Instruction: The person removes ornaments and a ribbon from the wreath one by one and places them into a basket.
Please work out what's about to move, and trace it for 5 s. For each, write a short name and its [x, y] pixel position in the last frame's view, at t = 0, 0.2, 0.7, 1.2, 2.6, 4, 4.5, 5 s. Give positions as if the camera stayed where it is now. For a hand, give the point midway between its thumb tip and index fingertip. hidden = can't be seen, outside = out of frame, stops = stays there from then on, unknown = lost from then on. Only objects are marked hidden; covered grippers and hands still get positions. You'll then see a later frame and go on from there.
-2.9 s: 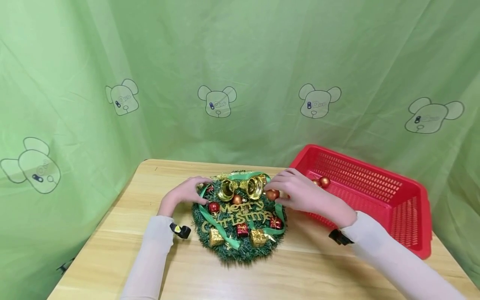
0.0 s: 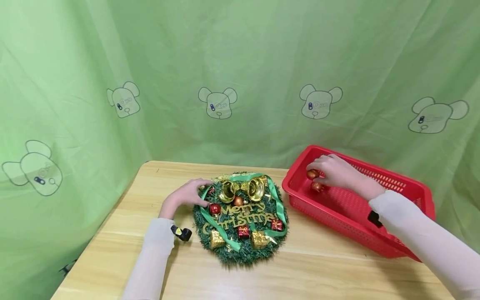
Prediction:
orange ball ornament: [313, 173] [312, 176] [311, 180] [309, 184] [311, 189] stops
right hand: [322, 176] [321, 177] [319, 182] [317, 186] [321, 188] [319, 180] [315, 172] [299, 167]

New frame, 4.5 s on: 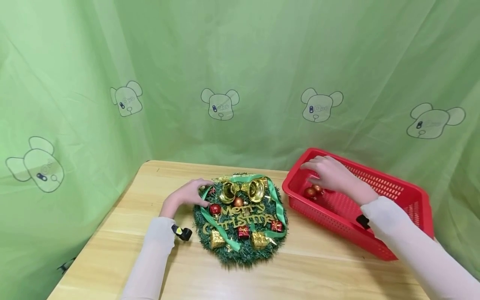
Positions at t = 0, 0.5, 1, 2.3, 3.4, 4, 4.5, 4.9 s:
right hand: [315, 174] [300, 169] [281, 169] [232, 189] [228, 204] stops

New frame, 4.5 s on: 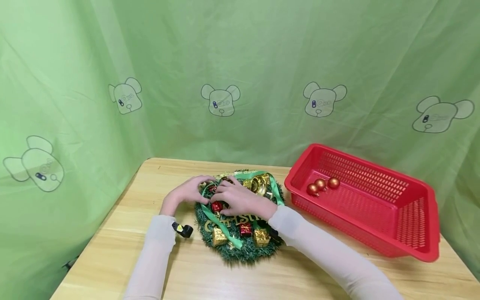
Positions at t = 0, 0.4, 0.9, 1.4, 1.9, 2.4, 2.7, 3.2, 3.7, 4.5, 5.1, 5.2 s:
shiny red ball ornament: [217, 207] [216, 207] [217, 206] [218, 205] [221, 204] [225, 201] [228, 201] [238, 200] [250, 197] [268, 189] [284, 181] [288, 180]
right hand: [228, 207] [227, 207] [228, 207] [229, 205] [232, 204] [236, 203] [239, 203] [248, 201] [260, 198] [278, 190] [295, 181] [299, 179]

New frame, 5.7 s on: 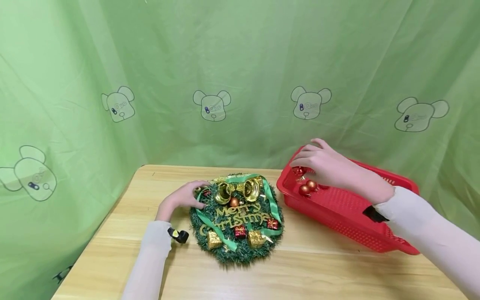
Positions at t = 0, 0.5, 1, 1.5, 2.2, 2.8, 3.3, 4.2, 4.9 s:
shiny red ball ornament: [299, 170] [321, 163] [336, 162] [341, 167] [339, 174] [340, 177] [340, 180] [337, 184] [335, 187]
right hand: [308, 171] [330, 165] [345, 164] [349, 170] [345, 176] [346, 178] [346, 180] [342, 185] [342, 188]

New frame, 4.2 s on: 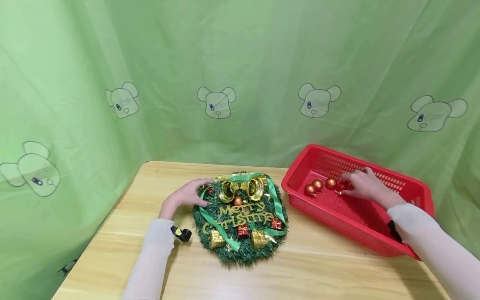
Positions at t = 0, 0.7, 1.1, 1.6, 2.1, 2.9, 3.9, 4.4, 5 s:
right hand: [349, 187] [349, 189] [351, 189] [351, 189] [350, 187] [345, 176] [294, 169] [268, 182] [254, 194]

